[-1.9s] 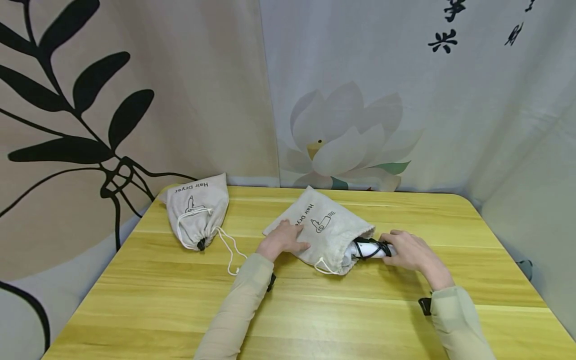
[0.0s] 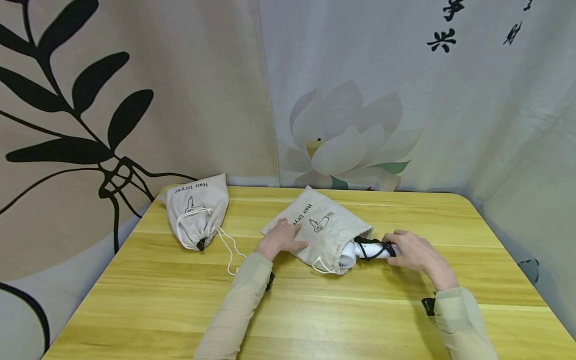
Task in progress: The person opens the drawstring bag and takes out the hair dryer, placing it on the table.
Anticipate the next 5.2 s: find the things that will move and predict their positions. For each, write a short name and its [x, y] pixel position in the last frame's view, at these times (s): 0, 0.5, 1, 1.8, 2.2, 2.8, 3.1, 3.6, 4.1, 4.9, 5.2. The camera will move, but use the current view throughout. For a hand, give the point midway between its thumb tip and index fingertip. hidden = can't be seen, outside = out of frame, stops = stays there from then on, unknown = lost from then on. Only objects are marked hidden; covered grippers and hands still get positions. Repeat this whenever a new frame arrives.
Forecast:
beige drawstring hair dryer bag: [319, 230] [319, 230] [318, 230] [317, 230] [313, 228] [311, 228] [305, 226] [305, 226] [312, 229] [328, 239] [329, 238]
white hair dryer with black cord: [364, 250] [364, 251] [365, 252] [368, 253] [370, 254] [376, 257] [382, 258] [389, 253] [403, 226] [422, 216] [423, 218]
right hand: [379, 252] [381, 252] [385, 253] [389, 254] [391, 254] [399, 256] [407, 258] [416, 256] [427, 250] [425, 244] [422, 245]

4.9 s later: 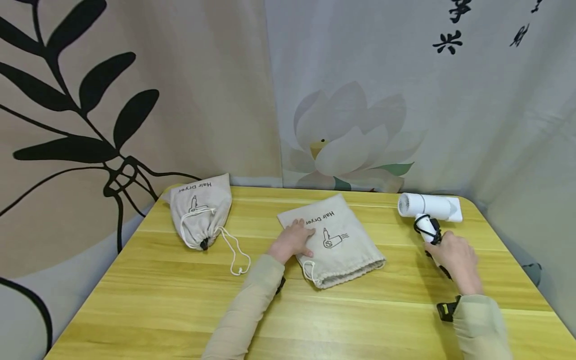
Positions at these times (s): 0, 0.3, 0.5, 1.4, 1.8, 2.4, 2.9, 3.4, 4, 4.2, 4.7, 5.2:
beige drawstring hair dryer bag: [331, 240] [332, 240] [334, 240] [332, 240] [333, 241] [333, 240] [348, 237] [361, 235] [372, 234] stops
beige drawstring hair dryer bag: [200, 210] [200, 210] [200, 210] [200, 210] [200, 210] [200, 209] [204, 211] [213, 211] [228, 210] [234, 209] [253, 209] [271, 211]
left hand: [309, 242] [312, 246] [313, 245] [294, 222] [223, 202] [204, 216] [208, 220] [218, 218] [236, 221] [242, 221] [260, 220] [276, 224]
right hand: [429, 246] [425, 247] [423, 246] [338, 245] [335, 258] [336, 259] [349, 256] [360, 252] [370, 251] stops

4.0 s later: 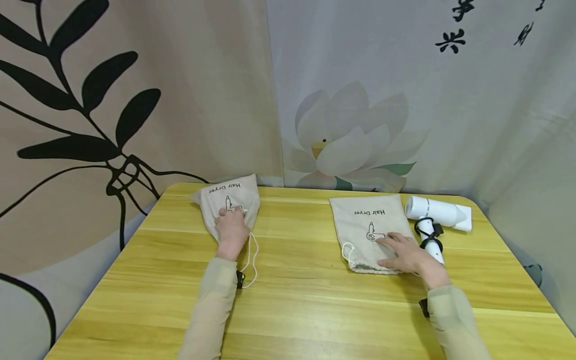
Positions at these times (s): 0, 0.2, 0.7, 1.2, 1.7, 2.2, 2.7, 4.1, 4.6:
beige drawstring hair dryer bag: [229, 209] [235, 208] [254, 208] [272, 210] [285, 212] [299, 214] stops
left hand: [237, 220] [243, 220] [261, 220] [277, 223] [289, 226] [300, 230] [299, 232] [291, 242] [292, 237]
right hand: [371, 251] [371, 251] [372, 251] [372, 251] [371, 251] [369, 249] [328, 234] [299, 240] [302, 234]

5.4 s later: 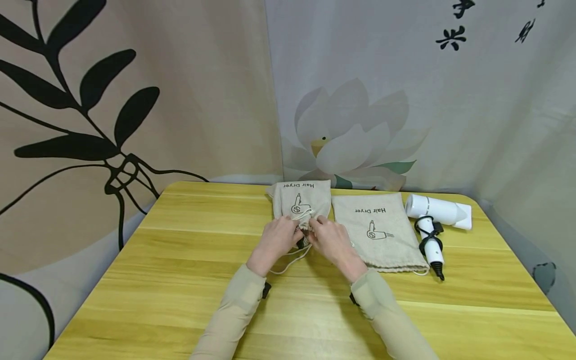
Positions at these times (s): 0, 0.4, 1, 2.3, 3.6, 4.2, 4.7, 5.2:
left hand: [294, 231] [290, 233] [287, 234] [286, 234] stops
right hand: [307, 231] [308, 230] [310, 230] [318, 231] [324, 230] [327, 231] stops

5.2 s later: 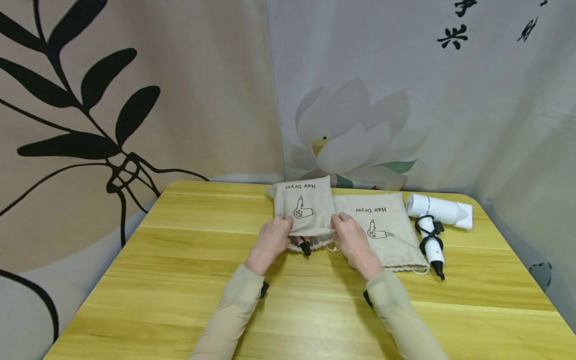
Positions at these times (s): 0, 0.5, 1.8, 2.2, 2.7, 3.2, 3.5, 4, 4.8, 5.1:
left hand: [282, 234] [282, 233] [277, 234] stops
right hand: [331, 231] [331, 231] [332, 230] [334, 232] [335, 235] [335, 235] [335, 235] [335, 235] [324, 235] [314, 234]

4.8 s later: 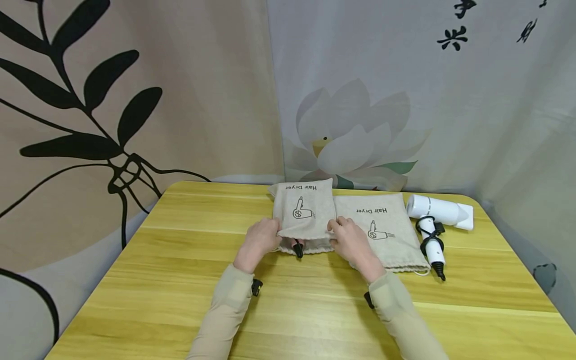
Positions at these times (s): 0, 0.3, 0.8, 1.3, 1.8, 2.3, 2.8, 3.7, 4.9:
pink hair dryer with black cord: [298, 243] [298, 243] [298, 243] [298, 243] [299, 245] [299, 239] [299, 246] [293, 243] [273, 240]
left hand: [272, 237] [275, 237] [282, 233] [292, 236] [293, 237] [288, 237] [292, 237] [288, 242] [270, 241]
right hand: [325, 235] [314, 234] [309, 226] [309, 219] [307, 217] [304, 219] [303, 222] [315, 220] [332, 209]

